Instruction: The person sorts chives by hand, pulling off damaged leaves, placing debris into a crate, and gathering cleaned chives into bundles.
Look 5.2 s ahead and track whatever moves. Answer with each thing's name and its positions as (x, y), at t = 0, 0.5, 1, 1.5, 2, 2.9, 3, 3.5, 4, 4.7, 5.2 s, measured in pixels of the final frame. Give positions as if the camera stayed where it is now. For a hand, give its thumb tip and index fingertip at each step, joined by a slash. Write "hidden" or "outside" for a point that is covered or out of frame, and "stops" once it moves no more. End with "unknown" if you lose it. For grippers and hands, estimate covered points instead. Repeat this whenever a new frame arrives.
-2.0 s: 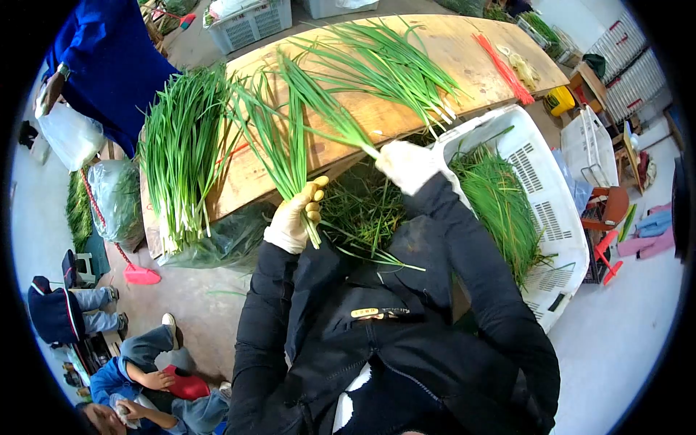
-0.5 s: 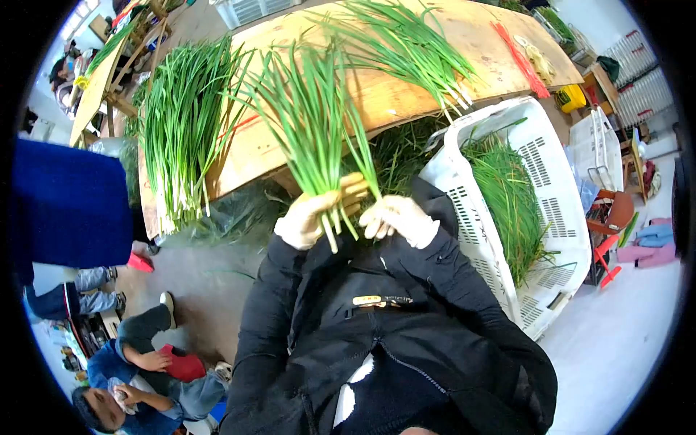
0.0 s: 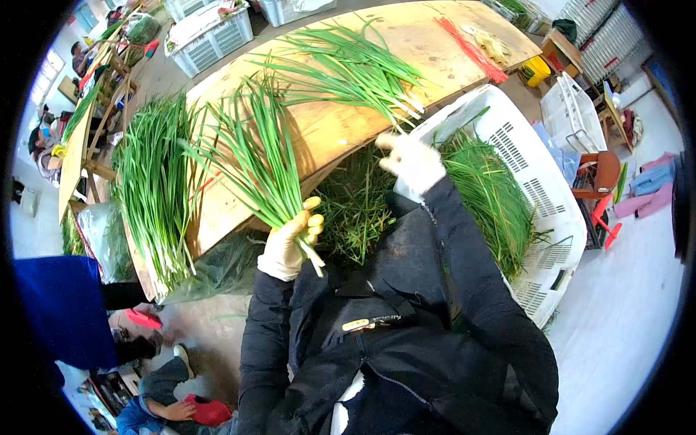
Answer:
gathered bunch of chives: (266, 169) (260, 159) (264, 152) (271, 158) (288, 157) (267, 166) (270, 165) (279, 165) (274, 158) (276, 154) (262, 154)
single chive stalk: hidden hidden (344, 100) (306, 183) (319, 190) (353, 156) (348, 160) (315, 187) hidden hidden hidden
left hand: (302, 214)/(315, 202) (291, 206)/(304, 197) (295, 193)/(304, 187) (319, 185)/(317, 175) (334, 190)/(334, 182) (307, 213)/(311, 204) (312, 211)/(314, 203) (324, 210)/(324, 202) (316, 204)/(310, 188) (332, 188)/(332, 175) (309, 191)/(313, 178)
right hand: (383, 164)/(381, 143) (411, 208)/(395, 207) (360, 142)/(365, 147) (359, 200)/(361, 202) (365, 229)/(360, 224) (381, 201)/(382, 206) (368, 210)/(373, 212) (342, 243)/(348, 234) (371, 240)/(359, 233) (347, 214)/(352, 210) (406, 96)/(413, 101)

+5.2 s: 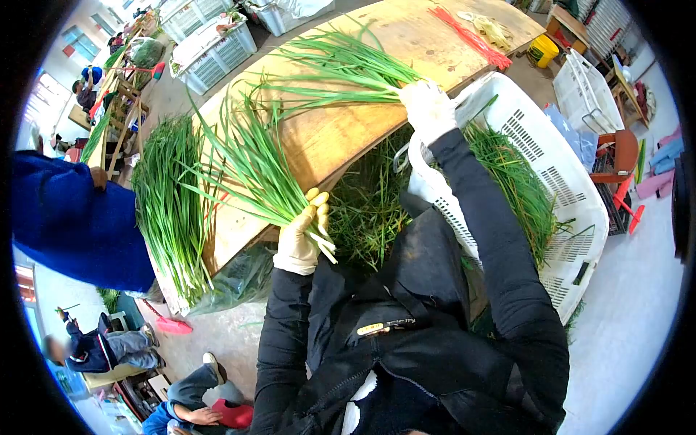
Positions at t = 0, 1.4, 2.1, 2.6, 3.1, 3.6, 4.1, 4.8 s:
gathered bunch of chives: (261, 174) (246, 149) (240, 135) (243, 150) (272, 172) (280, 170) (260, 179) (277, 178)
loose bunch of unsorted chives: (359, 67) (359, 67) (359, 67) (363, 55) (350, 108) (335, 119) stops
left hand: (309, 206)/(314, 192) (294, 184)/(302, 174) (257, 172)/(277, 168) (279, 179)/(292, 167) (311, 207)/(323, 200) (330, 208)/(329, 200) (299, 204)/(304, 195) (323, 210)/(327, 202)
right hand: (401, 98)/(409, 101) (415, 130)/(419, 130) (407, 162)/(407, 161) (407, 82)/(401, 94) (383, 182)/(367, 197) (340, 221)/(352, 220) (361, 209)/(377, 203) (333, 231)/(345, 241)

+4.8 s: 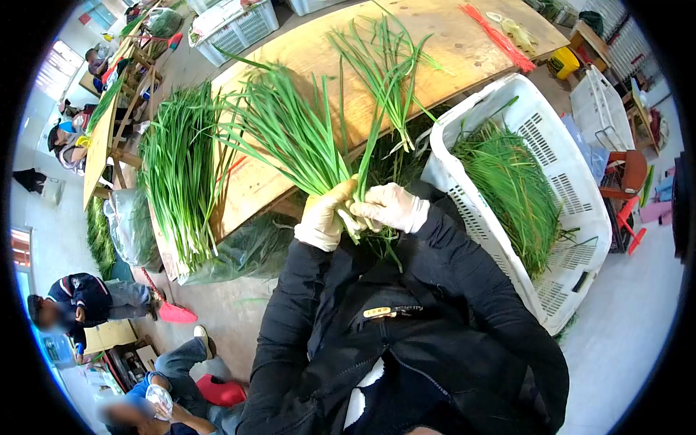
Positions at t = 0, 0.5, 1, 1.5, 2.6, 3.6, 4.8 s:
gathered bunch of chives: (302, 144) (269, 144) (281, 145) (285, 138) (291, 124) (292, 133) (286, 125)
left hand: (346, 181)/(350, 174) (304, 180)/(314, 170) (310, 186)/(320, 174) (319, 173)/(323, 162) (329, 156)/(337, 151) (325, 179)/(336, 168) (318, 168)/(331, 155)
right hand: (355, 203)/(365, 215) (386, 233)/(398, 231) (337, 209)/(339, 221) (358, 236)/(365, 235) (389, 164)/(392, 165) (402, 220)/(420, 218) (413, 146)/(416, 156)

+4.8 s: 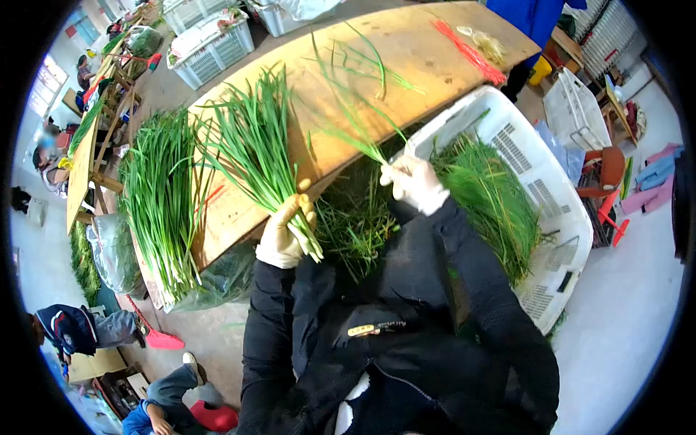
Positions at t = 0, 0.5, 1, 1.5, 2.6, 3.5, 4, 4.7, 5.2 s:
gathered bunch of chives: (261, 154) (280, 167) (281, 173) (272, 161) (278, 128) (284, 133) (249, 107) (351, 111) (275, 130)
left hand: (293, 197)/(306, 182) (324, 211)/(328, 202) (323, 223)/(325, 212) (307, 208)/(313, 187) (324, 176)/(322, 162) (335, 186)/(331, 171) (279, 150)/(283, 146) (288, 188)/(289, 169) (313, 176)/(324, 174)
right hand: (385, 169)/(389, 179) (335, 238)/(356, 242) (361, 152)/(359, 154) (404, 137)/(417, 126) (386, 116)/(399, 124) (352, 195)/(348, 203) (421, 90)/(425, 83) (451, 238)/(445, 242) (537, 99)/(526, 98)

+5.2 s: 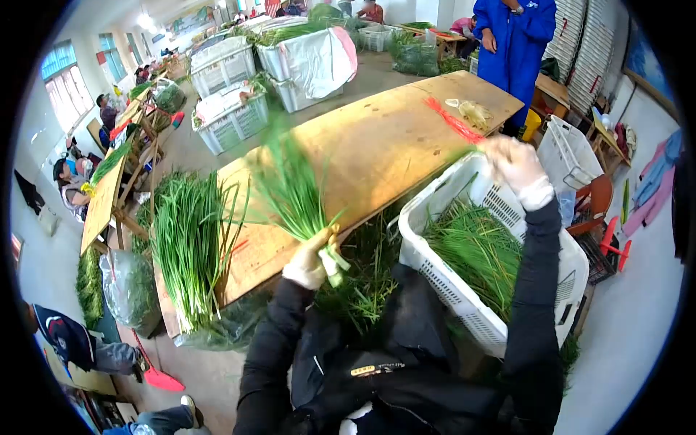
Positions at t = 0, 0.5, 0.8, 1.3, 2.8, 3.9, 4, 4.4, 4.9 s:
gathered bunch of chives: (296, 196) (292, 235) (313, 238) (303, 111) (246, 136) (288, 240) (287, 248) (286, 256) (301, 259)
left hand: (323, 233)/(332, 231) (333, 263)/(340, 255) (363, 287)/(361, 272) (345, 198)/(314, 149) (304, 171)/(296, 164) (341, 278)/(344, 270) (332, 286)/(338, 277) (319, 293)/(338, 284) (317, 305)/(339, 306)
right hand: (485, 154)/(478, 156) (345, 280)/(348, 280) (356, 268)/(344, 267) (295, 147)/(295, 132) (307, 225)/(302, 202) (338, 304)/(341, 258) (336, 318)/(343, 260) (375, 289)/(353, 292) (328, 238)/(301, 228)

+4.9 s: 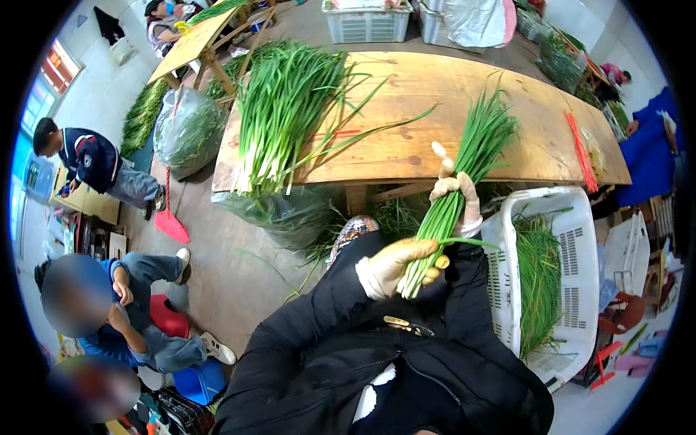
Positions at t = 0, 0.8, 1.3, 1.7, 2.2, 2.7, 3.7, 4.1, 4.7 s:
gathered bunch of chives: (459, 185) (417, 142) (308, 109) (313, 99) stops
red tie strip: (337, 134) (337, 134) (337, 134) (337, 134) (337, 134) (337, 134) (341, 135) (339, 148) (339, 148)
left hand: (428, 238)/(442, 251) (293, 129)/(285, 85) (290, 126)/(270, 95) (300, 160)/(298, 156) (309, 146)/(324, 131) (315, 153)/(327, 135) (319, 140)/(324, 118) (319, 144)/(327, 122) (320, 142)/(333, 117)
right hand: (472, 178)/(443, 151) (411, 129)/(411, 121) (299, 108)/(317, 101) (301, 99)/(334, 98) (348, 120)/(354, 117) (308, 190)/(317, 190) (345, 143)/(348, 137) (321, 187)/(323, 168) (314, 183)/(317, 174)

